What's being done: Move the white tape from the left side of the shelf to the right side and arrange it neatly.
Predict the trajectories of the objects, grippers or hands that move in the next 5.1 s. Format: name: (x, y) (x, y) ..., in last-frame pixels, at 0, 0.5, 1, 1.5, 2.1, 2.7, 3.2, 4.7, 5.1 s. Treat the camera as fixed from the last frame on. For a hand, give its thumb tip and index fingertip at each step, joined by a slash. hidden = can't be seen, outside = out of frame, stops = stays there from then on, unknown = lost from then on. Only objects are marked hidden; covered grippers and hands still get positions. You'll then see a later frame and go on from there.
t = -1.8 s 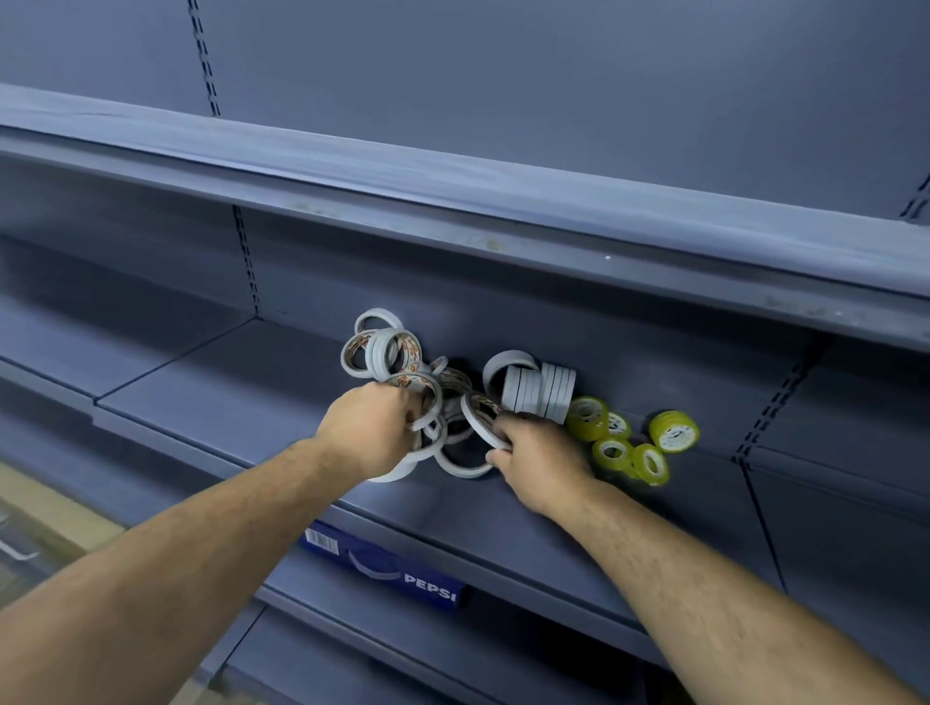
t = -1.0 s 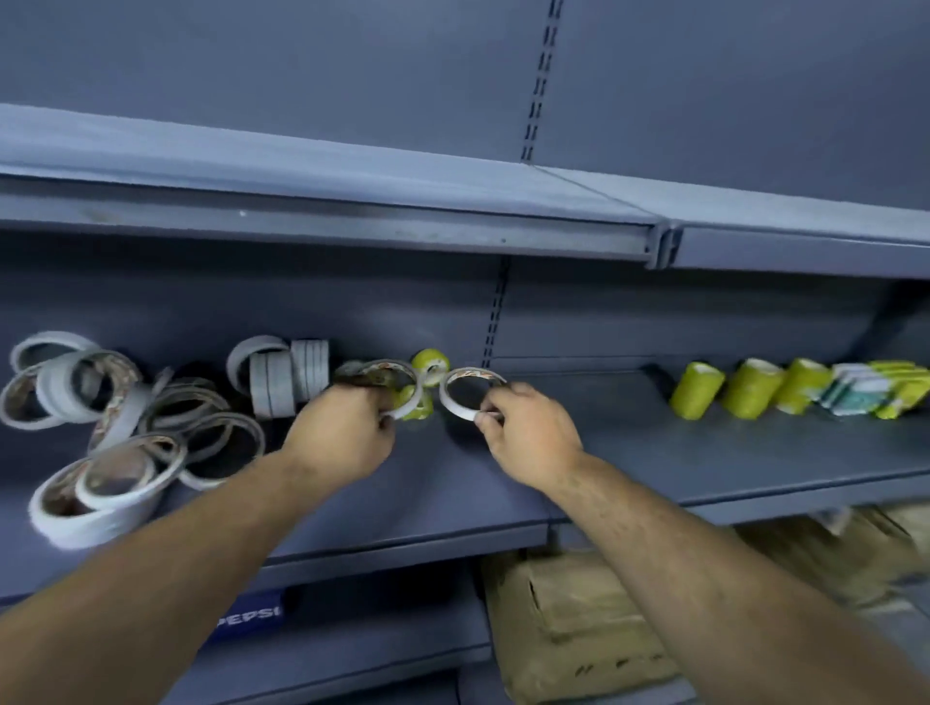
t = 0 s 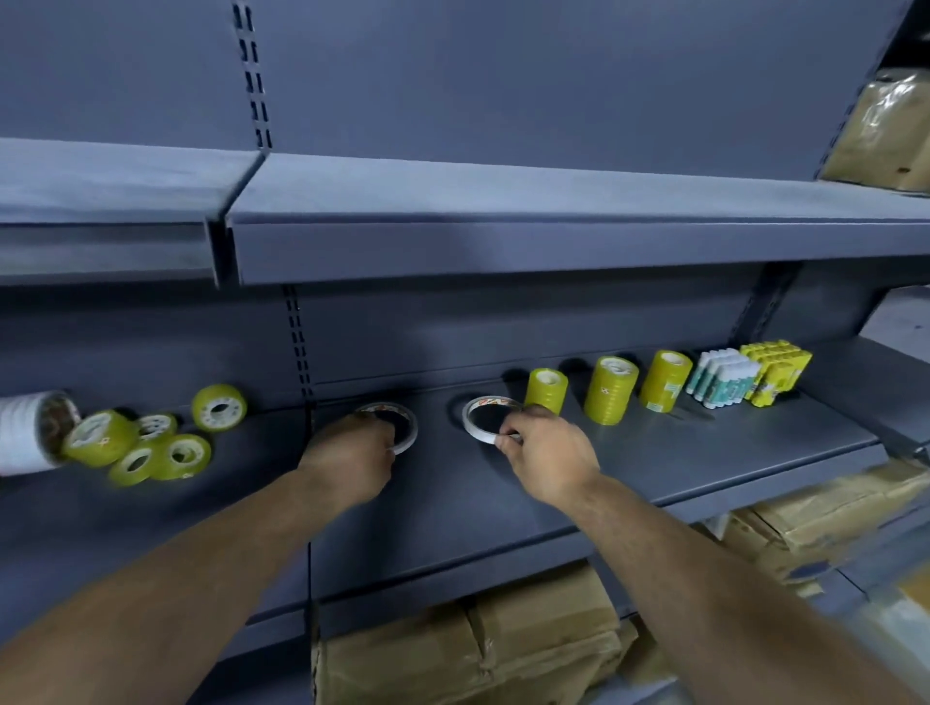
thin white tape roll: (384, 429) (374, 446) stops
thin white tape roll: (494, 420) (467, 416) (448, 434) stops
left hand: (383, 445)/(382, 449) (367, 468)/(371, 459) (372, 462)/(370, 459) (373, 460)/(366, 464) (377, 457)/(371, 426) (145, 550)/(117, 490) outside outside outside
right hand: (498, 433)/(504, 437) (473, 424)/(470, 419) (450, 449)/(451, 435) (454, 443)/(457, 438) (451, 450)/(453, 432) (326, 468)/(331, 461) outside outside outside

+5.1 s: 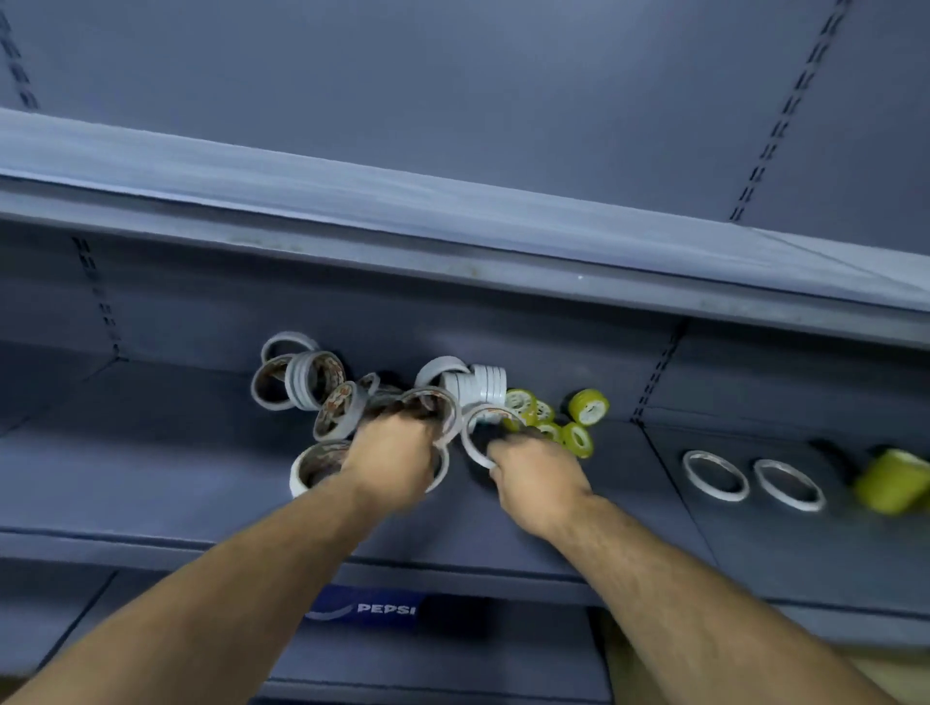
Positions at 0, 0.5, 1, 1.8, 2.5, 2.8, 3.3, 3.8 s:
thin white tape roll: (427, 417) (636, 466) (777, 499) (737, 468) (726, 472) (730, 471) (759, 473) (766, 471)
thin white tape roll: (493, 435) (651, 481) (747, 519) (747, 483) (705, 471) (701, 470) (681, 477) (677, 478)
left hand: (433, 448)/(440, 439) (634, 492)/(637, 485) (779, 512)/(773, 505) (736, 487)/(736, 485) (726, 495)/(718, 485) (737, 496)/(722, 484) (750, 462)/(723, 427) (755, 466)/(726, 440)
right hand: (502, 466)/(499, 463) (748, 539)/(743, 542) outside/(926, 584) (894, 505)/(885, 505) (854, 489)/(839, 490) (848, 488)/(835, 493) (820, 498)/(793, 482) (806, 502)/(788, 490)

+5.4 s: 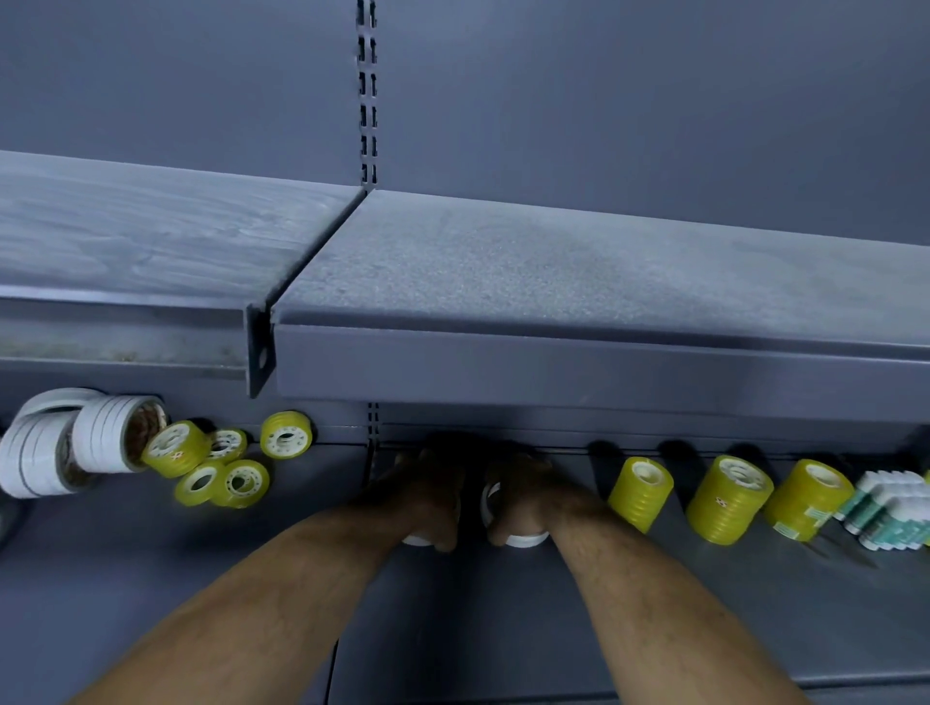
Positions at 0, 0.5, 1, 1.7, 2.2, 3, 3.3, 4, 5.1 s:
thin white tape roll: (516, 510) (515, 512) (511, 503) (505, 481) stops
thin white tape roll: hidden hidden hidden outside outside outside outside outside (313, 556)
thin white tape roll: outside outside outside outside outside outside outside outside (443, 612)
right hand: (489, 544)/(484, 488) (488, 551)/(475, 484) (473, 504)/(470, 467) (181, 558)/(186, 509) outside outside outside outside (448, 683)/(454, 680)

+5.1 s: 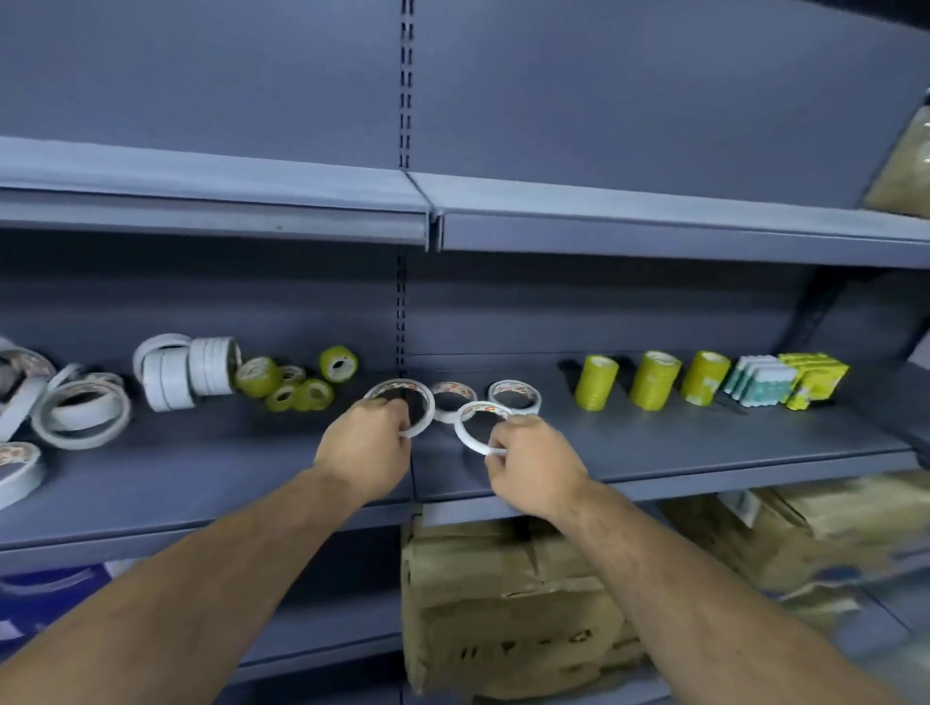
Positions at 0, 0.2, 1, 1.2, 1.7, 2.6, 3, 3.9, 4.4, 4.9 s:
thin white tape roll: (398, 408) (436, 402) (447, 393) (446, 399) (446, 399) (451, 398) (452, 398) (453, 397) (452, 397) (446, 393)
thin white tape roll: (487, 427) (528, 417) (529, 369) (527, 367) (523, 372) (509, 393) (508, 397) (508, 398) (511, 393) (517, 391)
left hand: (401, 428)/(402, 432) (439, 420)/(440, 424) (463, 405)/(457, 394) (456, 414)/(454, 401) (457, 410)/(453, 403) (476, 379)/(464, 365) (477, 385)/(461, 365) (474, 394)/(463, 379) (472, 389)/(461, 371) (423, 405)/(392, 369)
right hand: (500, 447)/(501, 451) (541, 433)/(542, 441) (539, 380)/(538, 382) (536, 378)/(539, 383) (532, 380)/(532, 384) (516, 397)/(513, 399) (512, 408)/(509, 398) (521, 415)/(511, 398) (503, 400)/(508, 396) (449, 392)/(444, 375)

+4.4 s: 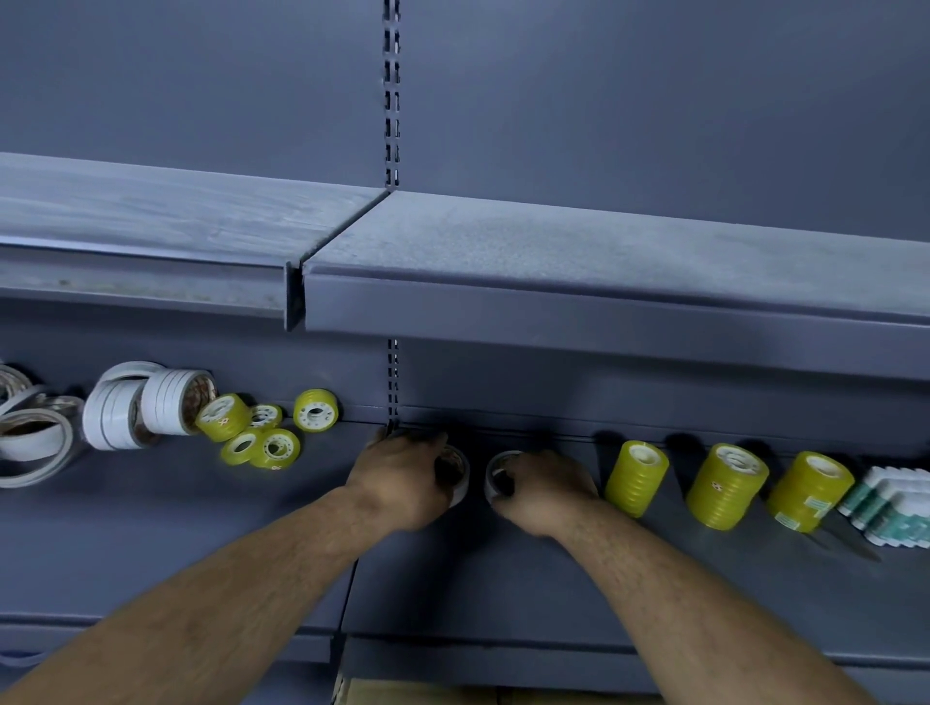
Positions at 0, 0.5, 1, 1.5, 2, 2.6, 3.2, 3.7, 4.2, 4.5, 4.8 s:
thin white tape roll: hidden outside outside outside outside outside outside outside (90, 466) (239, 493) (374, 512)
thin white tape roll: (32, 446) (32, 446) (32, 446) (32, 446) (32, 441) (34, 462) (22, 458) (44, 431) (205, 473) (346, 522) (500, 540)
left hand: (449, 479)/(445, 445) (366, 503)/(346, 441) outside outside outside outside outside outside (17, 496)/(48, 485) (193, 531)/(208, 525) (348, 542)/(362, 532)
right hand: (493, 495)/(505, 485) (412, 482)/(420, 450) (96, 564)/(130, 499) outside outside outside outside outside (145, 513)/(161, 507) (307, 575)/(319, 562) (479, 588)/(481, 563)

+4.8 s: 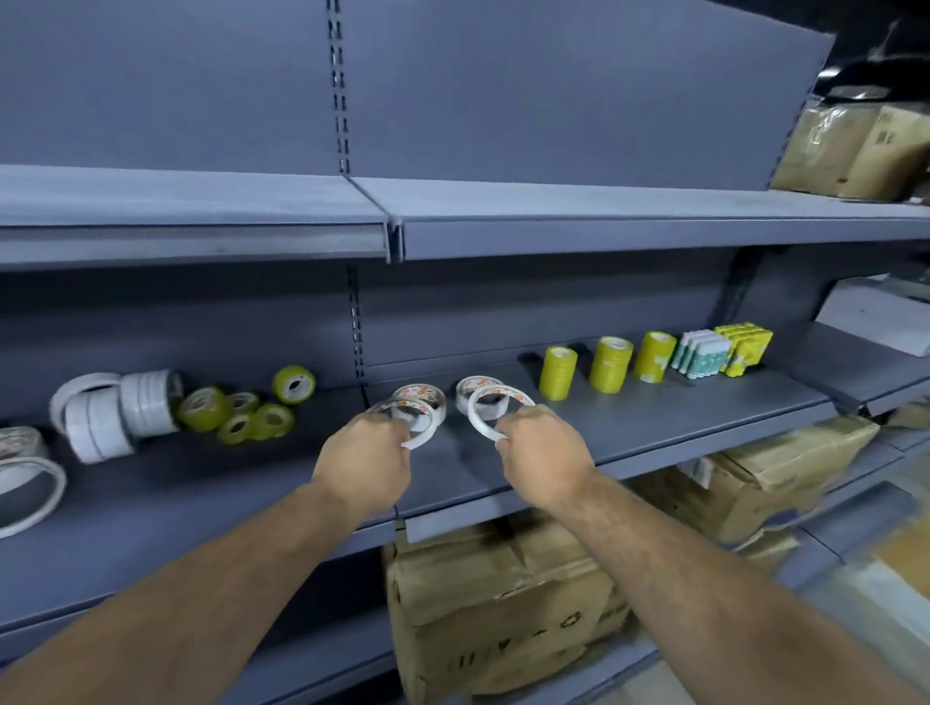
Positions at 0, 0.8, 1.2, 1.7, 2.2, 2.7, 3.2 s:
thin white tape roll: (403, 424) (422, 391) (417, 397) stops
thin white tape roll: (500, 411) (506, 361) (494, 355) (492, 360) (490, 369) (482, 386) (479, 389)
left hand: (402, 438)/(405, 434) (439, 397)/(433, 404) (422, 407)/(421, 402) (428, 407)/(425, 410) (435, 405)/(425, 400) stops
right hand: (504, 432)/(497, 422) (515, 377)/(506, 373) (502, 369)/(496, 366) (498, 371)/(495, 374) (498, 381)/(489, 379) (487, 399)/(478, 390) (485, 410)/(478, 395)

